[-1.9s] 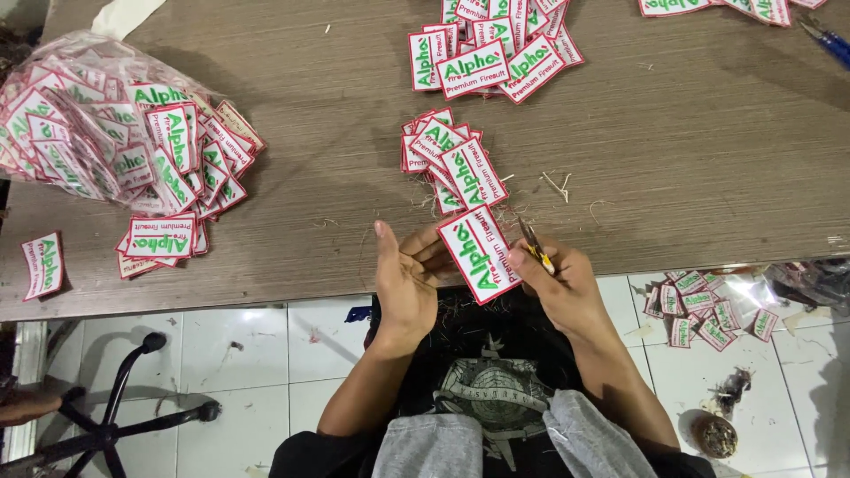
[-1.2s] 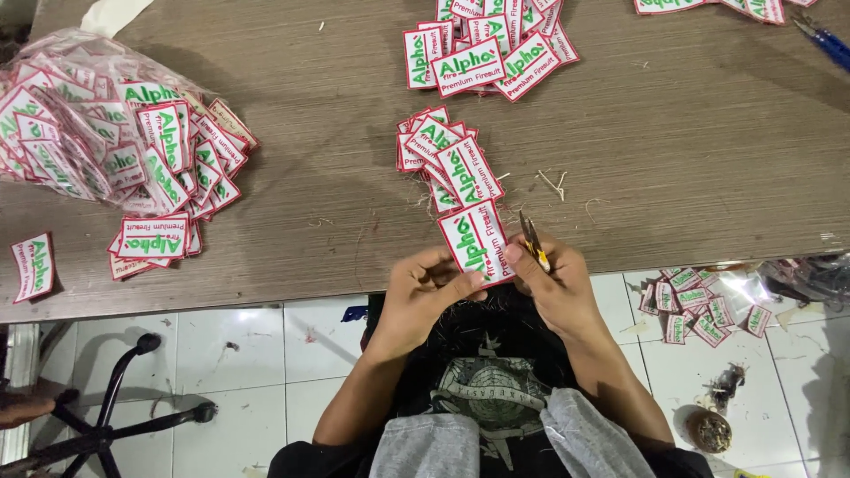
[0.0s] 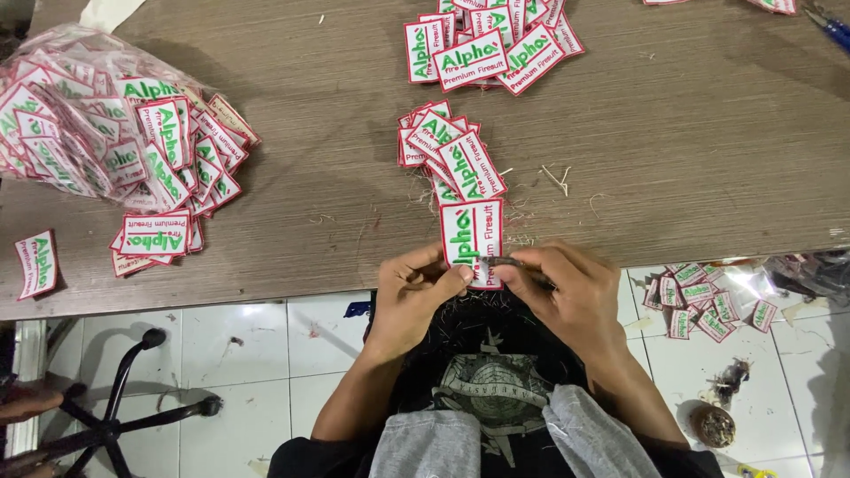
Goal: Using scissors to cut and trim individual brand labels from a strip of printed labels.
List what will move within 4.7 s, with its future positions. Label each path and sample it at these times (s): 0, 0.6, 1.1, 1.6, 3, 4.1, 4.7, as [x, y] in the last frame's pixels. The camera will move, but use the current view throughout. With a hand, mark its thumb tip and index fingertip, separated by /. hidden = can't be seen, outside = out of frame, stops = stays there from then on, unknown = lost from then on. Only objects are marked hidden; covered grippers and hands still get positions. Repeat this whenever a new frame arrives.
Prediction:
yellow-handled thread snips: [521, 266] [528, 262] [551, 308] [524, 302] [569, 229] [561, 229] [582, 165]
red-bordered Alpha label: [471, 244] [468, 246] [488, 253] [486, 241] [504, 232] [475, 241] [498, 43]
left hand: [476, 268]/[470, 241] [470, 267]/[465, 247] [484, 275]/[481, 257] [490, 267]/[496, 231] [382, 195]/[400, 200] [466, 250]/[463, 236] [408, 212]/[404, 187]
right hand: [497, 266]/[512, 259] [505, 265]/[516, 256] [575, 263]/[487, 243] [530, 263]/[489, 228] [521, 217]/[522, 238] [515, 218]/[511, 234] [536, 158]/[543, 139]

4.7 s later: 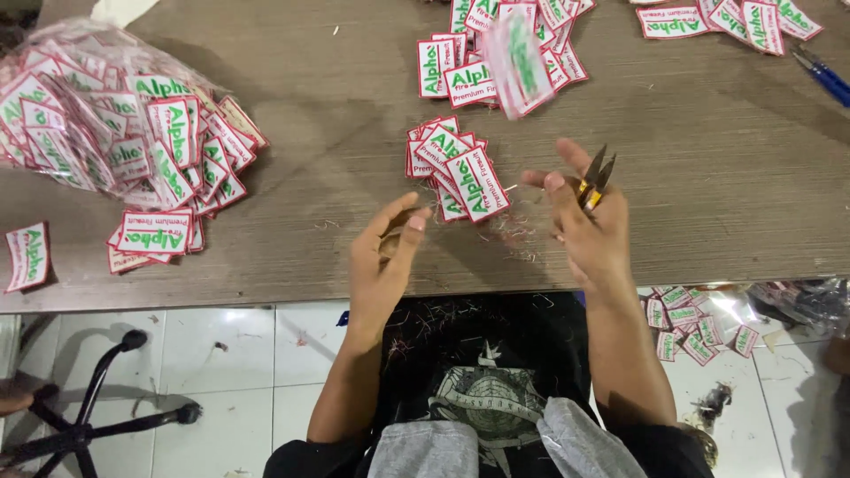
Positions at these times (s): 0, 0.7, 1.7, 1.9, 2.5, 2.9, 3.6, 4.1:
yellow-handled thread snips: [592, 185] [545, 233] [539, 238] [538, 239] [559, 235] [533, 253] [542, 239] [558, 240]
red-bordered Alpha label: [478, 185] [452, 211] [494, 250] [493, 253] [474, 243] [462, 235] [484, 221] [478, 228]
left hand: [423, 221]/[418, 196] [463, 235]/[442, 207] [461, 218]/[470, 221] [462, 220]/[439, 171] [459, 210]/[464, 208] [444, 204]/[446, 202] [487, 259]/[486, 251] [483, 234]/[471, 261]
right hand: [549, 176]/[555, 158] [508, 229]/[500, 219] [501, 239]/[515, 260] [498, 248]/[514, 269] [523, 226]/[521, 223] [503, 262]/[498, 251] [489, 229]/[494, 231] [519, 225]/[512, 245]

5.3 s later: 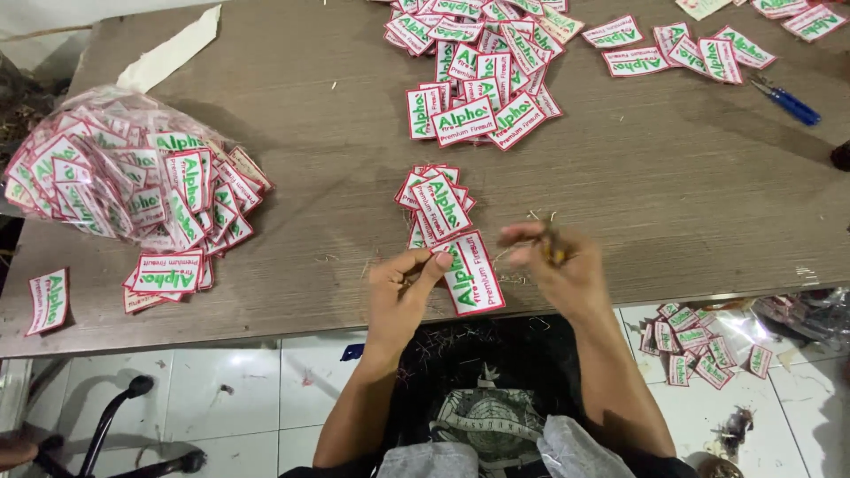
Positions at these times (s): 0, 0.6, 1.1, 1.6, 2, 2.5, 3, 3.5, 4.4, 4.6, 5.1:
yellow-handled thread snips: [552, 244] [571, 234] [515, 279] [512, 278] [513, 279] [510, 260] [526, 267] [554, 256] [534, 272] [529, 278] [532, 271]
red-bordered Alpha label: [467, 274] [459, 275] [460, 274] [461, 276] [462, 280] [479, 293] [470, 287] [459, 272] [478, 259] [471, 267] [475, 278]
left hand: [457, 249]/[454, 277] [444, 249]/[446, 274] [438, 251]/[443, 267] [441, 253]/[446, 265] [442, 257]/[448, 266] [465, 270]/[465, 268] [451, 260]/[444, 250] [464, 280]/[466, 296] [476, 293]/[472, 272] [465, 269]/[467, 276] [463, 275]/[461, 276]
right hand: [508, 242]/[501, 240] [540, 224]/[529, 238] [489, 266]/[468, 278] [490, 266]/[470, 281] [495, 267]/[482, 293] [478, 260]/[479, 255] [487, 270]/[492, 273] [524, 240]/[505, 251] [493, 279]/[505, 288] [486, 293]/[497, 297] [491, 278]/[495, 272]

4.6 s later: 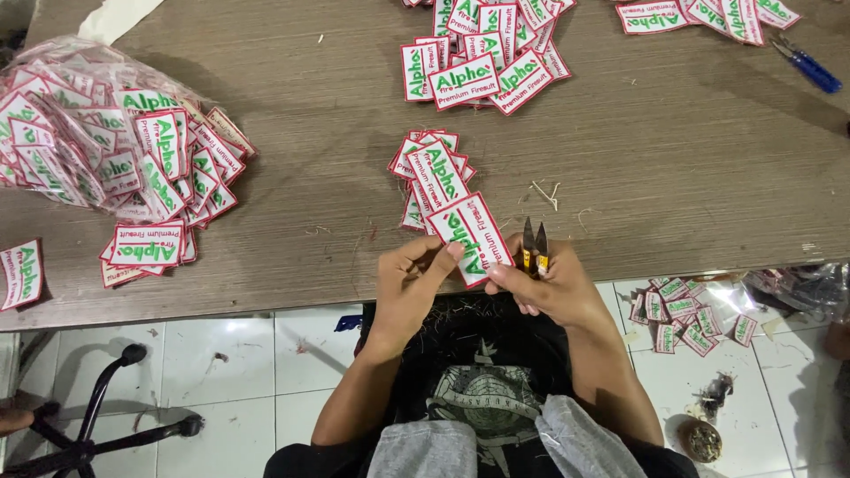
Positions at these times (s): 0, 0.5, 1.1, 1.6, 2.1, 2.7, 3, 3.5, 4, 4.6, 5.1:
yellow-handled thread snips: [534, 252] [536, 245] [541, 242] [555, 259] [579, 237] [536, 264] [531, 268] [556, 260] [535, 270] [541, 259] [545, 273]
red-bordered Alpha label: [473, 240] [476, 251] [480, 248] [465, 266] [464, 254] [465, 266] [471, 273] [476, 281] [470, 270] [482, 276] [486, 262]
left hand: [467, 243]/[469, 250] [464, 249]/[461, 250] [382, 212]/[411, 214] [461, 242]/[469, 230] [445, 238]/[457, 227] [445, 245]/[451, 237] [449, 253]/[453, 246] [457, 261]/[457, 258] [452, 256]/[460, 225] [466, 259]/[473, 227] [475, 269]/[473, 249]
right hand: [487, 267]/[499, 272] [492, 252]/[497, 246] [499, 247]/[507, 246] [513, 257]/[509, 218] [558, 230]/[539, 232] [524, 267]/[542, 257] [513, 265]/[532, 257] [513, 276]/[529, 244] [513, 268]/[532, 258] [510, 274]/[533, 251] [524, 275]/[551, 257]

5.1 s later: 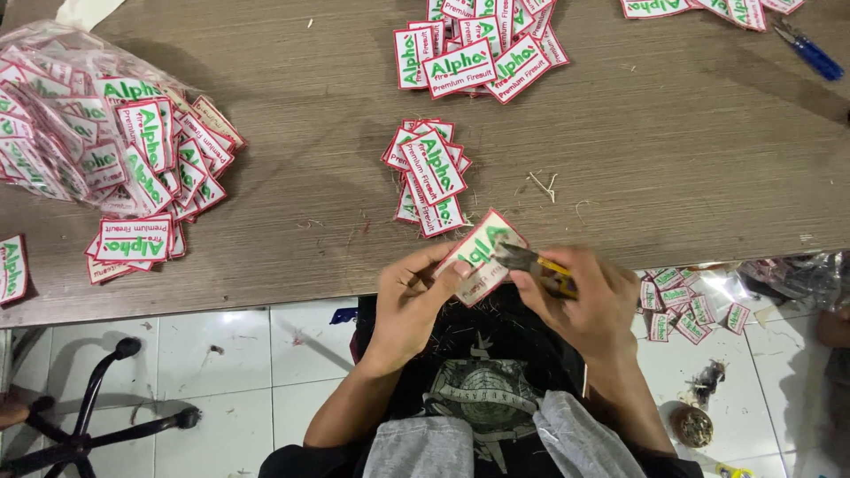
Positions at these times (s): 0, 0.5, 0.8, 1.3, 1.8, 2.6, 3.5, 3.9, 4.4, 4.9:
yellow-handled thread snips: [541, 268] [528, 272] [537, 270] [534, 269] [522, 271] [532, 284] [506, 279] [513, 271] [520, 262] [526, 263]
red-bordered Alpha label: [481, 258] [477, 248] [474, 247] [477, 250] [476, 249] [478, 238] [462, 226] [464, 221] [467, 220] [425, 250]
left hand: [470, 265]/[467, 244] [468, 258]/[469, 240] [462, 256]/[461, 237] [476, 265]/[464, 237] [474, 266]/[464, 241] [455, 254]/[465, 233] [444, 243]/[459, 231] [444, 247]/[456, 237] [457, 260]/[454, 252] [460, 259]/[438, 231]
right hand: [519, 270]/[547, 252] [504, 272]/[526, 257] [513, 268]/[538, 256] [512, 267]/[535, 253] [507, 269]/[528, 256] [476, 291]/[505, 242] [486, 281]/[508, 269] [465, 280]/[464, 265] [486, 259]/[496, 265] [506, 272]/[531, 257]

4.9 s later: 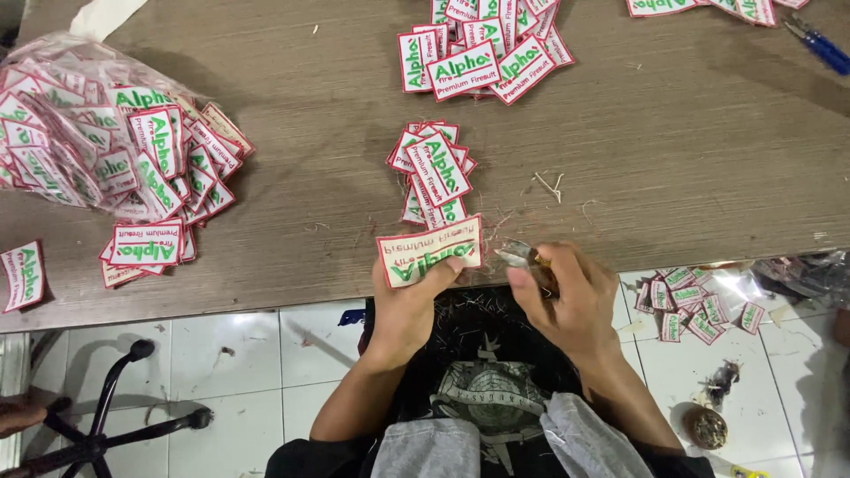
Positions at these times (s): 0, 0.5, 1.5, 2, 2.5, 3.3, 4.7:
yellow-handled thread snips: [531, 263] [521, 260] [524, 283] [523, 278] [602, 235] [587, 243] hidden
red-bordered Alpha label: [430, 251] [441, 263] [449, 246] [449, 248] [461, 256] [459, 260] [465, 298]
left hand: [465, 260]/[443, 231] [470, 271]/[452, 254] [469, 268]/[452, 242] [475, 270]/[459, 242] [477, 278]/[461, 252] [479, 280]/[464, 255] [495, 272]/[492, 279]
right hand: [511, 272]/[536, 257] [507, 263]/[527, 252] [509, 290]/[531, 275] [510, 282]/[528, 277] [575, 221]/[554, 230] [556, 236]/[541, 237] [534, 270]/[530, 310]

